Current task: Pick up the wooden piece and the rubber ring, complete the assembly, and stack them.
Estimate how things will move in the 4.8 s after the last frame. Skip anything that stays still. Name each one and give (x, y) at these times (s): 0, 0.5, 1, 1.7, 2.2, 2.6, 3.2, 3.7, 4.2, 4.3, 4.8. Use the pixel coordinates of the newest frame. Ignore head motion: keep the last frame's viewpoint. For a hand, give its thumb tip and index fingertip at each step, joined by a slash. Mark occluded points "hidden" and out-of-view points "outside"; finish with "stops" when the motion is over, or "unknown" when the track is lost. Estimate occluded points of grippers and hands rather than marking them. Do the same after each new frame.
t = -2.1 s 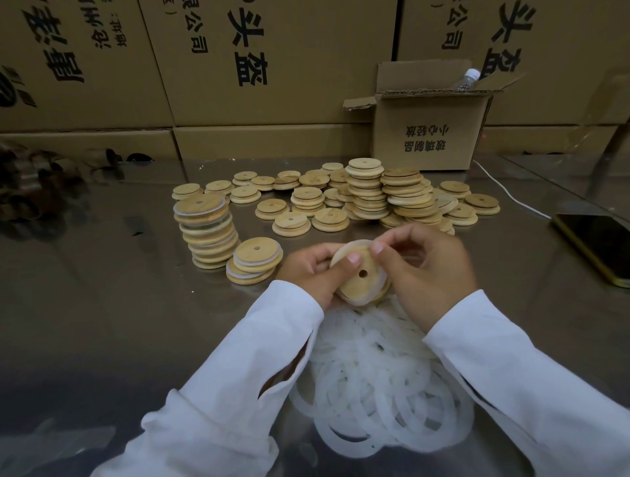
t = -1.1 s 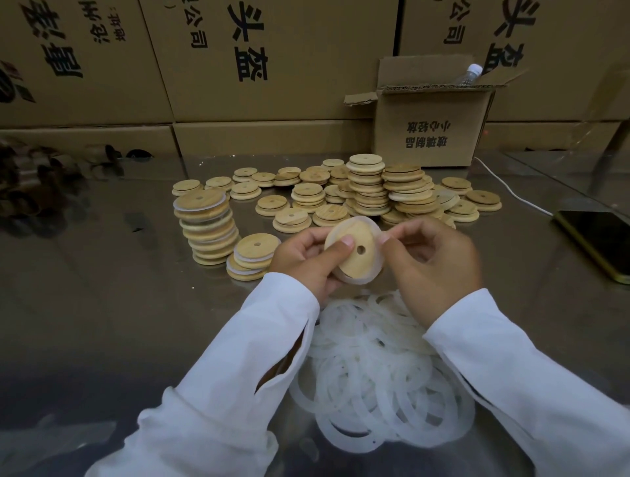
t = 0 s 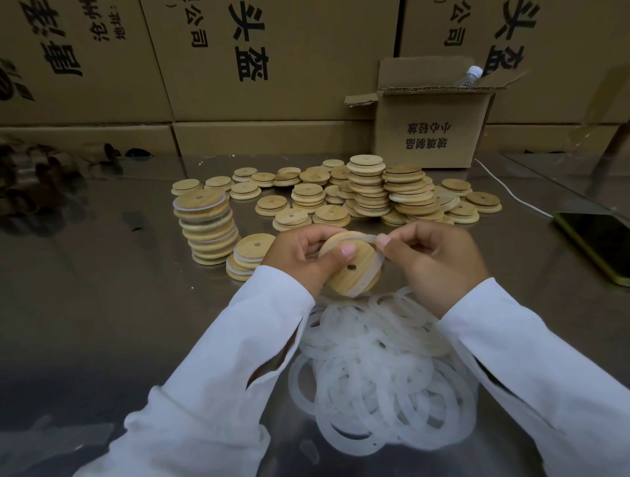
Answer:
left hand: (352, 247)/(357, 235) (351, 241)/(354, 229) (359, 255)/(351, 234) (355, 254)/(365, 242) (348, 243)/(360, 240) (348, 241)/(357, 236) (342, 239)/(351, 229) (348, 238)/(353, 228) (348, 233)/(352, 225) stops
right hand: (376, 232)/(376, 246) (372, 233)/(375, 242) (376, 233)/(378, 238) (377, 241)/(376, 249) (368, 242)/(369, 251) (372, 241)/(375, 252) (375, 235)/(375, 243) (378, 244)/(379, 250) stops

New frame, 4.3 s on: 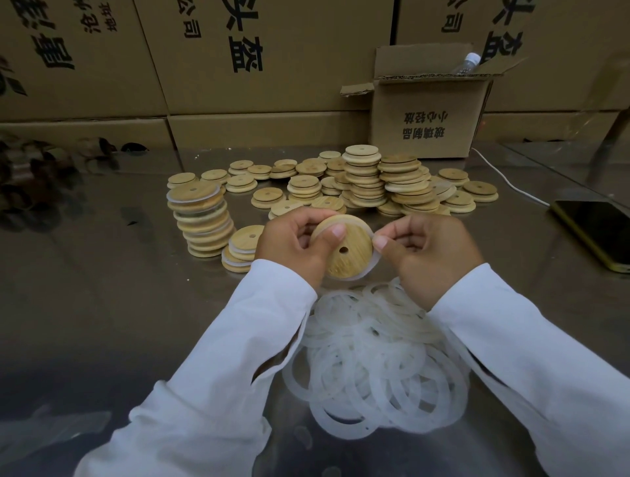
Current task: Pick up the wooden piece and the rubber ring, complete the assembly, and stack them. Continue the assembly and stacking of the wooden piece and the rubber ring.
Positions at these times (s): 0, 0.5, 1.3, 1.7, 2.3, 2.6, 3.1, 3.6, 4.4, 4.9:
round wooden lid with hole: (344, 248) (345, 249) (257, 229) (249, 232) (248, 228) stops
translucent white rubber ring: (346, 250) (348, 251) (257, 231) (249, 234) (248, 231) stops
round wooden lid with hole: (328, 204) (328, 204) (328, 204) (328, 204) (328, 204) (328, 204) (322, 204) (323, 210) (369, 245) (355, 241)
left hand: (341, 223)/(345, 212) (340, 223)/(346, 215) (248, 221)/(241, 216) (241, 225)/(240, 241) (281, 211)/(273, 216) (349, 260)/(354, 262) (345, 240)/(351, 267) (342, 234)/(353, 257) (358, 239)/(360, 245) (340, 224)/(348, 238)
right hand: (370, 233)/(372, 240) (372, 232)/(372, 237) (374, 238)/(372, 233) (376, 238)/(371, 232) (377, 238)/(374, 230) (381, 230)/(377, 221) (321, 200)/(324, 190) (317, 216)/(323, 189) (395, 246)/(396, 211) (406, 277)/(415, 280)

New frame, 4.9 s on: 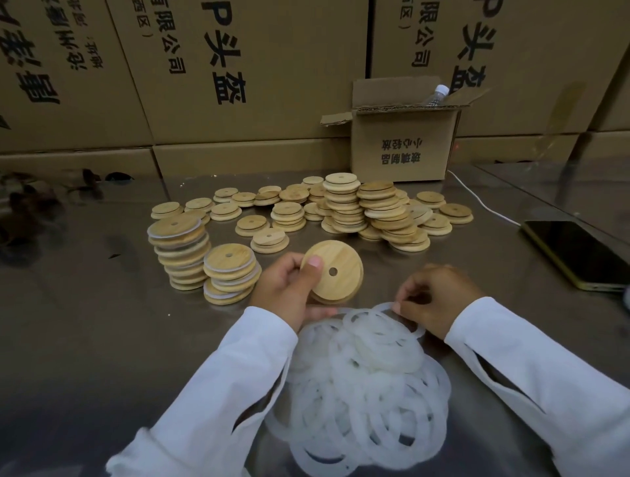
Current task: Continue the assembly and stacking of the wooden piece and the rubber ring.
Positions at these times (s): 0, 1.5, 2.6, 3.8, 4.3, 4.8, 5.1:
round wooden lid with hole: (333, 271) (353, 283) (349, 271) (340, 289) (335, 283) (332, 278) (335, 278)
translucent white rubber ring: (396, 321) (352, 281) (350, 272) (342, 288) (339, 285) stops
left hand: (318, 255)/(327, 269) (345, 266)/(358, 266) (333, 256)/(347, 255) (339, 270)/(344, 266) (328, 263)/(335, 258) (337, 265)/(338, 252) (334, 263)/(336, 252)
right hand: (386, 302)/(394, 307) (369, 261)/(371, 263) (372, 255)/(374, 257) (361, 270)/(363, 280) (365, 272)/(367, 278) (363, 266)/(366, 271) (365, 267)/(366, 272)

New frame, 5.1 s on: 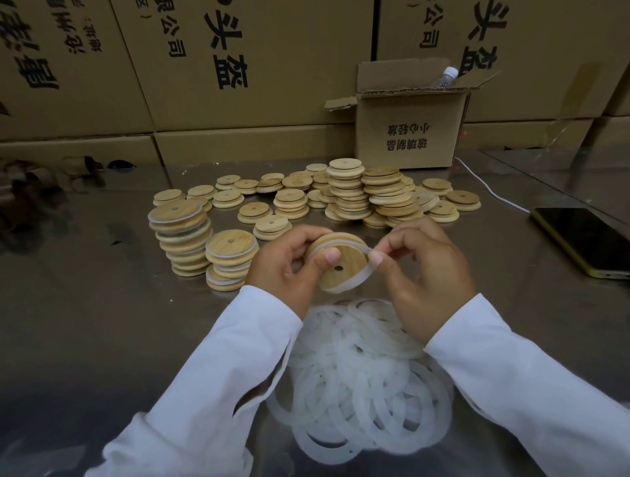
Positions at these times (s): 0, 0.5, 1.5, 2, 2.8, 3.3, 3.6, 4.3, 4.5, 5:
round wooden lid with hole: (339, 263) (335, 260) (342, 256) (356, 267) (344, 272) (340, 267) (337, 267) (344, 265) stops
translucent white rubber ring: (342, 266) (338, 262) (344, 256) (357, 267) (347, 272) (342, 268) (340, 268) (346, 266) stops
left hand: (338, 248)/(340, 236) (322, 241)/(331, 235) (333, 241)/(334, 236) (348, 268)/(346, 251) (341, 252)/(345, 242) (336, 248)/(336, 242) (337, 250)/(335, 241) (338, 256)/(339, 242) (335, 251)/(334, 240) (336, 251)/(339, 241)
right hand: (369, 253)/(371, 257) (361, 251)/(367, 258) (364, 251)/(375, 246) (376, 246)/(378, 251) (366, 250)/(369, 257) (361, 256)/(365, 263) (367, 259)/(364, 270) (370, 255)/(369, 261) (368, 253)/(368, 258) (372, 247)/(372, 249)

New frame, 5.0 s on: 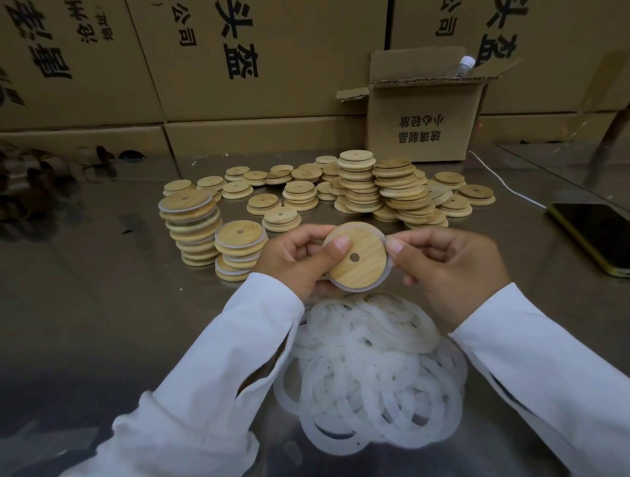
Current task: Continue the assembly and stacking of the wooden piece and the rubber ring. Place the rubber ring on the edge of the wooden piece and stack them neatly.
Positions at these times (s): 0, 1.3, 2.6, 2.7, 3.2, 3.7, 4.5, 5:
round wooden lid with hole: (355, 257) (237, 228) stops
translucent white rubber ring: (358, 259) (237, 230) stops
round wooden lid with hole: (393, 164) (393, 164) (378, 148) (356, 172) (347, 256) (336, 253) (337, 260) (357, 269)
left hand: (347, 242)/(350, 233) (219, 221)/(210, 238) (341, 250)/(351, 253) (330, 230)/(345, 244) (339, 241)/(343, 235) (328, 235)/(331, 227) (332, 243)/(337, 235) (370, 270)/(372, 251)
right hand: (383, 240)/(384, 242) (400, 226)/(385, 232) (355, 156)/(368, 122) (334, 191)/(338, 135) (350, 277)/(355, 209) (377, 291)/(378, 292) (386, 236)/(386, 233) (371, 245)/(380, 215)

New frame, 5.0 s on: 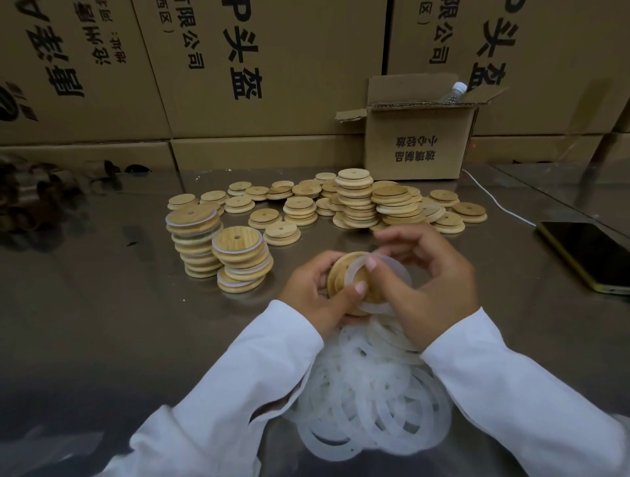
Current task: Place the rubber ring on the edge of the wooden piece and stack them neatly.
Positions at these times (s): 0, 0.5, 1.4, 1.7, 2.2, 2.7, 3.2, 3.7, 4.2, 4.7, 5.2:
round wooden lid with hole: (352, 282) (365, 284) (362, 279) (359, 281) (356, 275) (351, 271) (356, 267) (353, 286) (351, 273) (353, 268) (364, 262)
translucent white rubber ring: (377, 283) (365, 281) (363, 277) (359, 279) (356, 273) (353, 272) (356, 263) (353, 285) (352, 272) (354, 267) (364, 261)
left hand: (365, 283)/(367, 265) (358, 279)/(371, 259) (357, 282)/(366, 259) (354, 267)/(368, 257) (344, 259)/(359, 252) (340, 253)/(357, 246) (344, 255)/(355, 253) (349, 269)/(355, 261) (338, 259)/(348, 254) (339, 253)/(347, 246) (353, 262)/(348, 250)
right hand: (366, 260)/(373, 232) (373, 253)/(377, 248) (372, 252)/(377, 252) (371, 254)/(373, 256) (371, 252)/(375, 255) (370, 253)/(373, 256) (380, 249)/(381, 256) (369, 260)/(371, 265) (375, 250)/(376, 259) (375, 247)/(378, 253) (389, 246)/(390, 250)

